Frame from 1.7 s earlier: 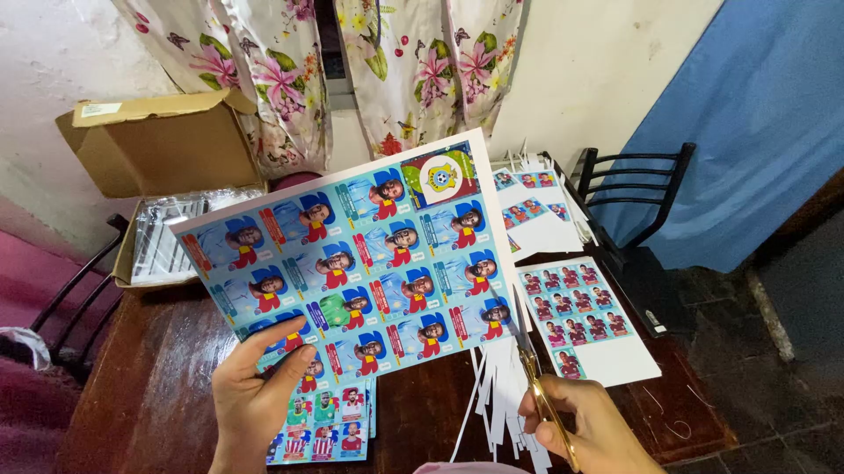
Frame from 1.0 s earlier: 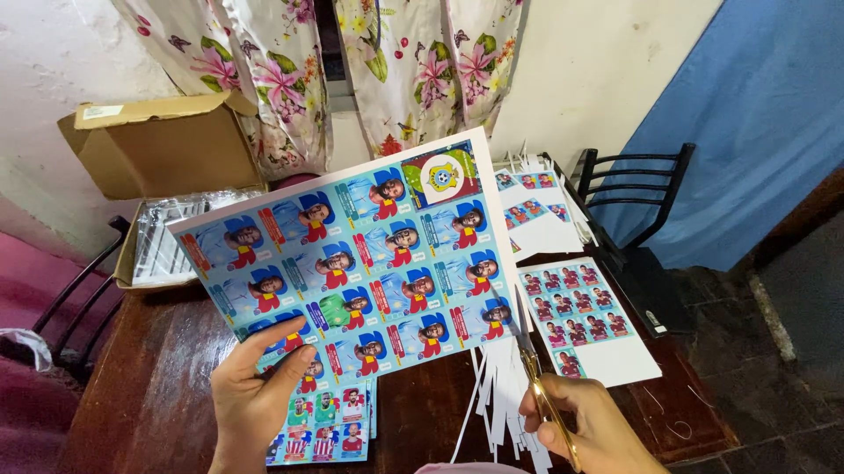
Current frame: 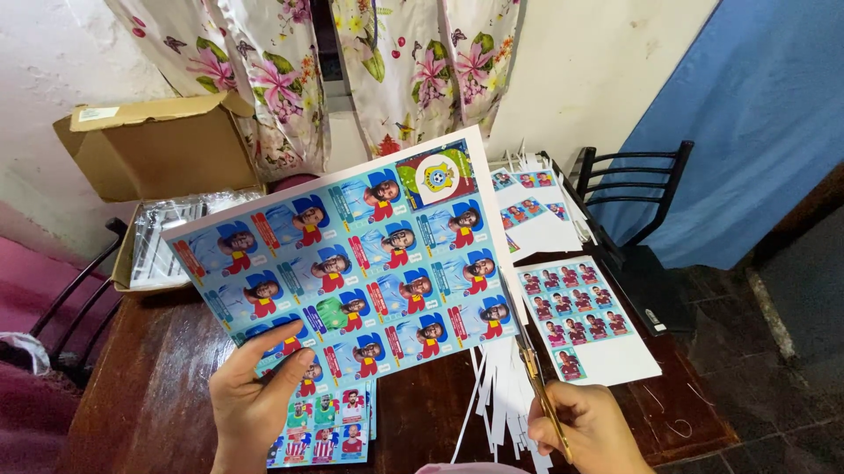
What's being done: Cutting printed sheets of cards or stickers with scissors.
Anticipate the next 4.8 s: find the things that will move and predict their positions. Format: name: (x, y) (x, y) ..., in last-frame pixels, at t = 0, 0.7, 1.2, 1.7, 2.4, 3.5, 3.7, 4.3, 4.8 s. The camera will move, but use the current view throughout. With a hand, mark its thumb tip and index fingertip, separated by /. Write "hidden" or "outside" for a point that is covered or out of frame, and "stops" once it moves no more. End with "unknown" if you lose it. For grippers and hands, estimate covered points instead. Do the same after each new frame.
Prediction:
light blue sticker sheet with team crest: (356, 270) (378, 288) (391, 309) (387, 307) (397, 323) (407, 333) (407, 333) (410, 335) (418, 352)
gold-handled scissors: (530, 362) (535, 368) (537, 361) (534, 362) (540, 359) (549, 351) (549, 351) (548, 345) (563, 273)
left hand: (309, 356)/(297, 328) (317, 361)/(313, 331) (332, 370)/(327, 344) (329, 366)/(326, 344) (336, 375)/(330, 350) (345, 384)/(343, 363) (345, 384)/(343, 364) (348, 383)/(347, 361) (336, 381)/(349, 363)
right hand: (526, 424)/(540, 428) (551, 426)/(544, 433) (533, 404)/(535, 405) (518, 404)/(533, 407) (541, 396)/(519, 383) (532, 385)/(527, 379) (527, 384)/(529, 379) (526, 376)/(530, 376) (536, 320)/(553, 275)

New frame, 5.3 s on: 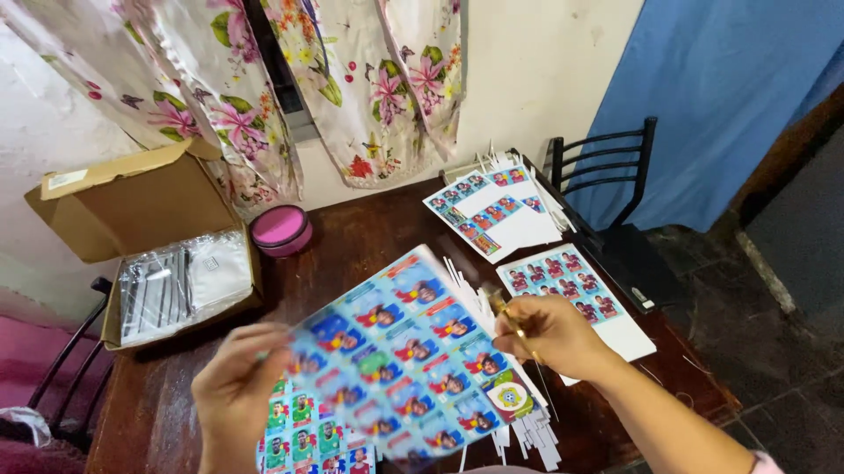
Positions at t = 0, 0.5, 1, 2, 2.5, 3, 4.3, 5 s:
light blue sticker sheet with team crest: (396, 362) (423, 312) (330, 249) (333, 252) (331, 253) (332, 252) (322, 250) (334, 295)
gold-handled scissors: (501, 308) (539, 297) (502, 376) (502, 374) (503, 374) (501, 375) (501, 370) (502, 381)
left hand: (287, 355)/(284, 337) (384, 393)/(373, 357) (328, 361)/(301, 330) (335, 365)/(311, 336) (335, 366)/(310, 336) (334, 367)/(310, 336) (332, 367)/(306, 338) (347, 396)/(327, 356)
right hand: (496, 356)/(506, 349) (517, 338)/(522, 339) (511, 443)/(513, 427) (518, 440)/(518, 431) (530, 447)/(518, 432) (532, 442)/(520, 434) (505, 433)/(519, 429) (533, 432)/(524, 437)

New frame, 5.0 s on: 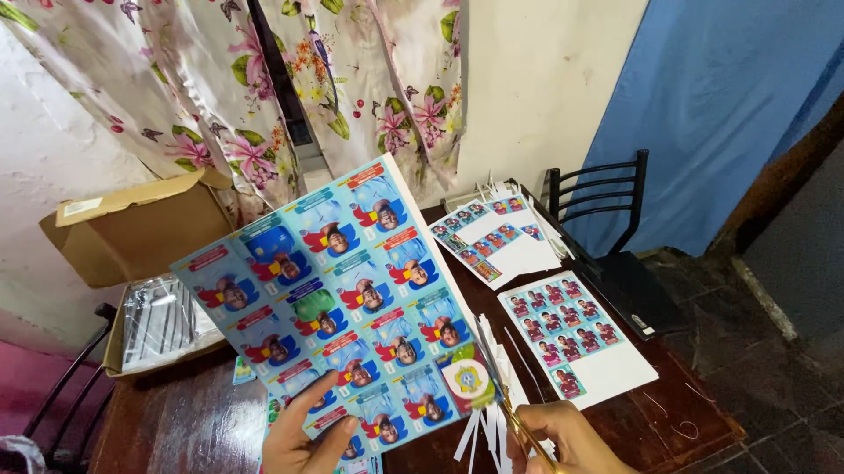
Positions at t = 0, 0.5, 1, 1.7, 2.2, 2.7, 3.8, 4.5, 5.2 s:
light blue sticker sheet with team crest: (340, 316) (366, 342) (362, 338) (356, 338) (359, 352) (385, 366) (382, 358) (399, 366) (422, 414)
gold-handled scissors: (504, 402) (500, 403) (502, 401) (497, 399) (494, 402) (501, 396) (503, 397) (505, 366) (497, 403)
left hand: (351, 417)/(332, 376) (351, 426)/(341, 385) (351, 424)/(339, 382) (349, 422)/(332, 381) (326, 411)/(308, 372) (351, 425)/(337, 386) (348, 419)/(334, 383) (358, 421)/(350, 388) (388, 441)/(384, 402)
right hand: (534, 452)/(527, 460) (526, 456)/(504, 458) (506, 458)/(519, 454) (497, 459)/(515, 452) (497, 462)/(523, 460) (512, 440)/(483, 416) (494, 439)/(512, 439) (495, 406)/(499, 401) (479, 408)/(495, 427)

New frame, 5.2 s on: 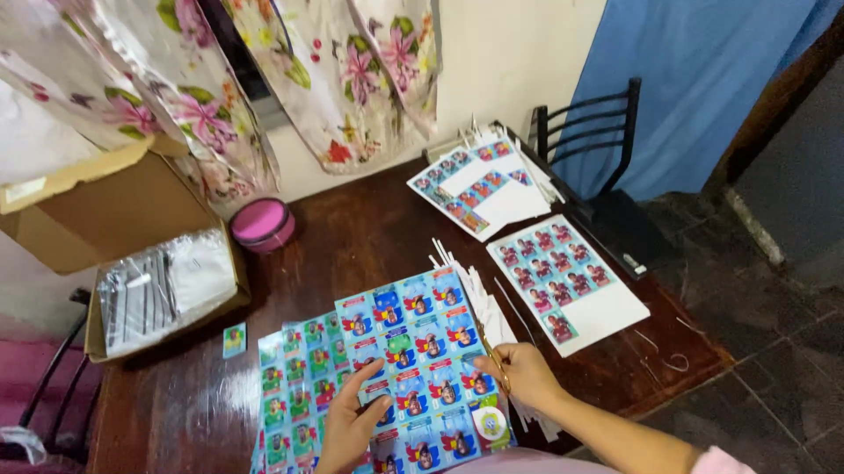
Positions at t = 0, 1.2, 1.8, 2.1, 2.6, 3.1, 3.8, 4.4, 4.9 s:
light blue sticker sheet with team crest: (419, 373) (331, 371) stops
gold-handled scissors: (493, 355) (631, 363) (478, 364) (531, 317) (565, 344) (552, 348) (586, 357) stops
left hand: (388, 401)/(381, 364) (472, 376)/(455, 350) (410, 243)/(394, 228) (388, 305)/(379, 301) (385, 315)/(375, 312) (387, 312)/(379, 309) (278, 308)/(274, 305) (513, 356)/(510, 348) (588, 349)/(575, 322)
right hand: (476, 362)/(493, 378) (631, 387)/(645, 411) (506, 412)/(500, 365) (552, 338)/(554, 329) (586, 366)/(588, 352) (555, 395)/(558, 380) outside (593, 340)/(601, 335) (621, 311)/(641, 299)

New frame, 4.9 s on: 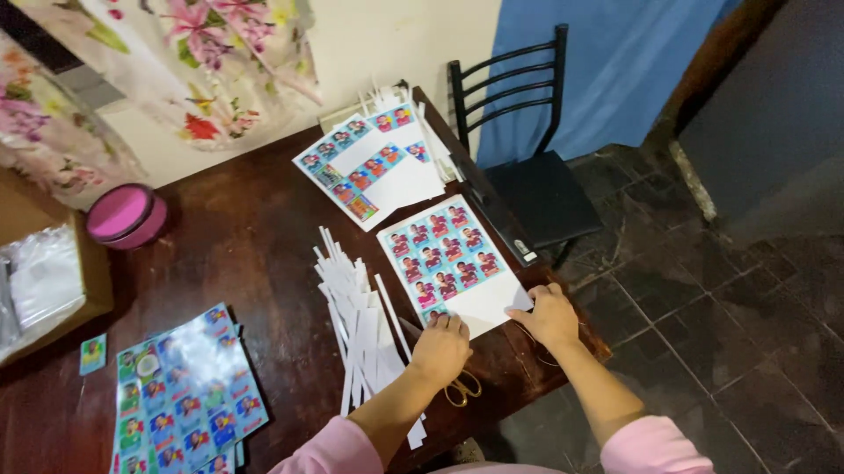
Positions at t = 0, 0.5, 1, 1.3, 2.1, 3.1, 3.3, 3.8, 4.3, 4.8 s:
gold-handled scissors: (458, 382) (458, 382) (458, 382) (458, 382) (458, 382) (458, 382) (466, 354) (486, 362) (513, 378) (418, 354)
sticker sheet of maroon-shirted players: (452, 267) (452, 267) (452, 267) (453, 262) (460, 267) (366, 235) (278, 253) (236, 324) (154, 331) (121, 334)
left hand: (469, 355)/(460, 326) (482, 341)/(468, 304) (477, 327)/(470, 311) (484, 329)/(478, 306) (478, 297)/(476, 302) (339, 313)/(338, 308) (267, 339)/(266, 333) (150, 408)/(142, 410) (50, 410)/(12, 381) (42, 445)/(7, 418)
right hand: (509, 313)/(533, 297) (532, 302)/(534, 302) (538, 291)/(532, 300) (507, 301)/(512, 292) (502, 298)/(511, 295) (496, 331)/(509, 307) (470, 377)/(489, 364) (482, 403)/(500, 389) (519, 425)/(529, 420) (418, 418)/(425, 407)

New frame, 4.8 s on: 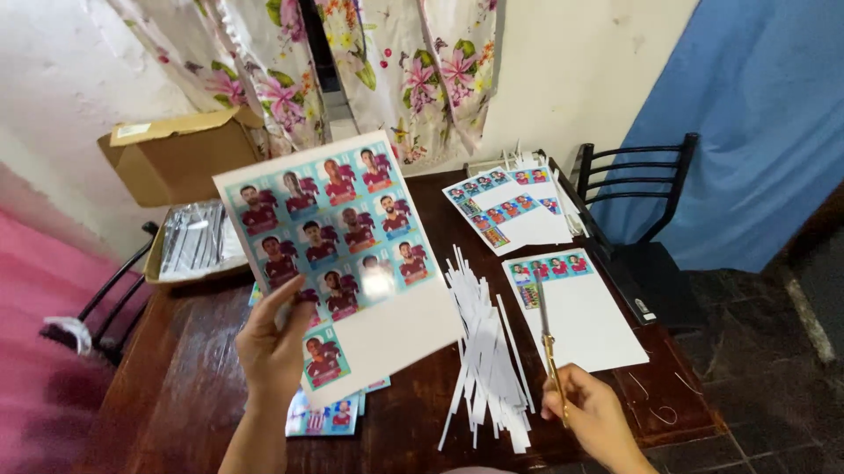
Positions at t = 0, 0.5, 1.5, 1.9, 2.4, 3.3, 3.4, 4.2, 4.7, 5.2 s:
gold-handled scissors: (549, 345) (518, 281) (537, 287) (582, 296) (591, 206) (611, 266) (583, 338) (562, 380) (561, 389) (560, 391)
sticker sheet of maroon-shirted players: (343, 263) (388, 291) (379, 274) (405, 293) (441, 310) (418, 274) (390, 269) (384, 283) (376, 288) (375, 290)
left hand: (311, 309)/(301, 283) (354, 341)/(348, 317) (339, 329)/(329, 299) (357, 329)/(353, 301) (388, 334)/(394, 311) (357, 334)/(354, 314) (332, 333)/(325, 312) (322, 357)/(316, 334) (314, 367)/(308, 344) (313, 369)/(309, 347)
right hand: (546, 396)/(548, 392) (490, 324)/(500, 310) (532, 337)/(546, 335) (562, 347)/(574, 340) (558, 246)/(580, 224) (587, 303)/(594, 301) (581, 380)/(585, 378) (572, 442)/(570, 440) (573, 451)/(569, 450) (563, 455)/(576, 457)

